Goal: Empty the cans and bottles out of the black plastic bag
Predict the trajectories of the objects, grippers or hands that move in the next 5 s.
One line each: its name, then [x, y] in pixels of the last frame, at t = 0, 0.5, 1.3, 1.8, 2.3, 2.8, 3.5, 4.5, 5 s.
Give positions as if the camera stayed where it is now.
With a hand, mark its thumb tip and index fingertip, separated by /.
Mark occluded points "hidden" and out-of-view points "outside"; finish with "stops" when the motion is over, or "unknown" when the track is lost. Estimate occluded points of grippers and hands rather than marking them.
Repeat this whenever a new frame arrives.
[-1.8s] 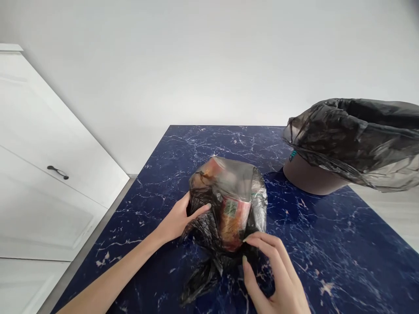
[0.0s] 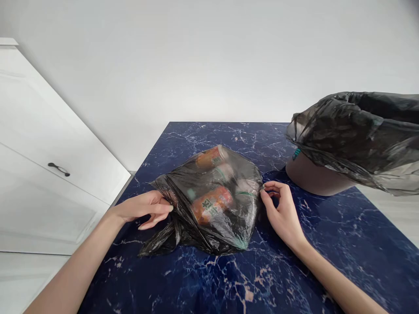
orange soda can: [212, 205] [212, 205] [210, 209] [211, 196] [192, 185] [174, 176] [142, 171] stops
left hand: [173, 208]/[157, 219] [162, 205]/[169, 191] [204, 230]/[211, 200] [194, 213]/[207, 193] unknown
right hand: [263, 190]/[266, 187] [261, 190]/[262, 188] [249, 206]/[242, 189] [242, 217]/[232, 209] [255, 194]/[254, 181] [258, 192]/[265, 193] [260, 192]/[266, 192] [255, 195]/[256, 181] [251, 201]/[249, 189]

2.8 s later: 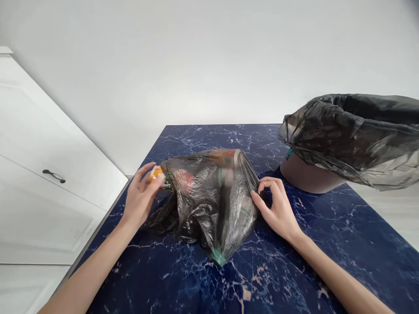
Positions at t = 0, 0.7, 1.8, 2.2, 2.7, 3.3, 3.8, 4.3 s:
black plastic bag: [209, 201] [208, 201] [210, 200] [211, 202] [206, 207] [207, 209] [208, 206] [211, 194]
orange soda can: [170, 179] [138, 175] stops
clear bottle with teal cap: [236, 227] [236, 227] [236, 227] [224, 225] [223, 228] [222, 232] [215, 228] [215, 213]
left hand: [161, 176]/[155, 166] [148, 170]/[123, 162] [187, 208]/[192, 183] [196, 221]/[206, 211] unknown
right hand: [253, 193]/[260, 194] [255, 192]/[260, 192] [251, 195]/[251, 182] [247, 202]/[244, 190] [247, 202]/[244, 189] [245, 204]/[244, 193] [246, 202]/[245, 193] [257, 192]/[258, 187]

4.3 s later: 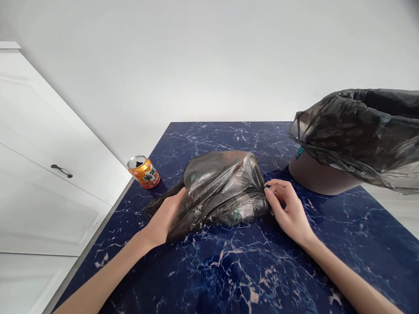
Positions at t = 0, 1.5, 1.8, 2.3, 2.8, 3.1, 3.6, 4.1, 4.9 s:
black plastic bag: [218, 192] [221, 185] [222, 187] [221, 187] [221, 188] [222, 188] [231, 188] [228, 197] [234, 199]
clear bottle with teal cap: [223, 212] hidden [97, 184] [111, 183] [115, 183] [112, 179] stops
right hand: [266, 191]/[266, 186] [285, 179]/[289, 179] [289, 179]/[293, 180] [288, 180]/[292, 180] [287, 180]/[290, 180] [285, 180]/[288, 180] [288, 179]/[286, 180] [274, 182]/[281, 178] [275, 183]/[281, 179]

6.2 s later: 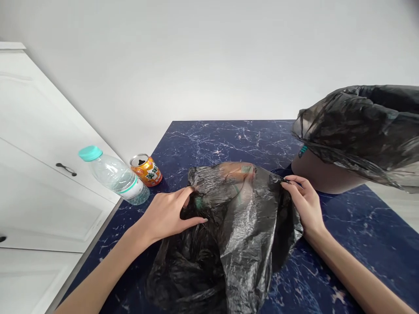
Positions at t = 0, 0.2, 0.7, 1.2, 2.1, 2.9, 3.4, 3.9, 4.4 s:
black plastic bag: [229, 234] [230, 234] [229, 234] [240, 226] [236, 225] [237, 225] [235, 226] [234, 225] [241, 223]
clear bottle with teal cap: [225, 194] [225, 194] [223, 194] [151, 188] [152, 173] [117, 208] [97, 205] [92, 201] [92, 201]
left hand: [203, 218]/[193, 201] [190, 210]/[203, 204] [201, 206]/[202, 198] [125, 169]/[125, 175] [144, 163]/[139, 153] [108, 174]/[92, 157] [86, 178]/[52, 177] unknown
right hand: [281, 182]/[285, 180] [280, 182]/[284, 180] [281, 182]/[285, 179] [300, 178]/[303, 177] [293, 178]/[296, 176] [291, 178]/[293, 177] [288, 179]/[290, 177] [286, 180]/[287, 178] [290, 179]/[289, 177]

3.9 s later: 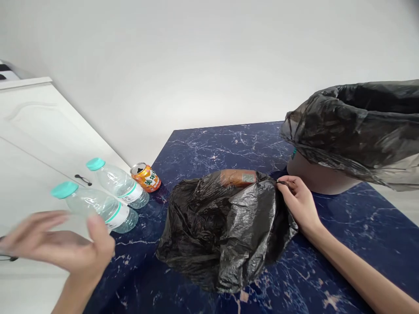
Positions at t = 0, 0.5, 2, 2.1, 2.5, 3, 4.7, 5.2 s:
black plastic bag: [227, 229] [232, 227] [232, 224] [231, 227] [237, 230] [236, 234] [236, 246] [231, 243]
orange soda can: [238, 178] [238, 178] hidden [230, 186] [165, 212] [145, 208] [132, 210] [132, 210]
right hand: [276, 183]/[279, 181] [279, 183]/[280, 180] [285, 181]/[285, 179] [289, 180]/[289, 178] [293, 181]/[294, 179] [289, 183]/[290, 181] [302, 213]/[303, 201] [305, 227]/[308, 206]

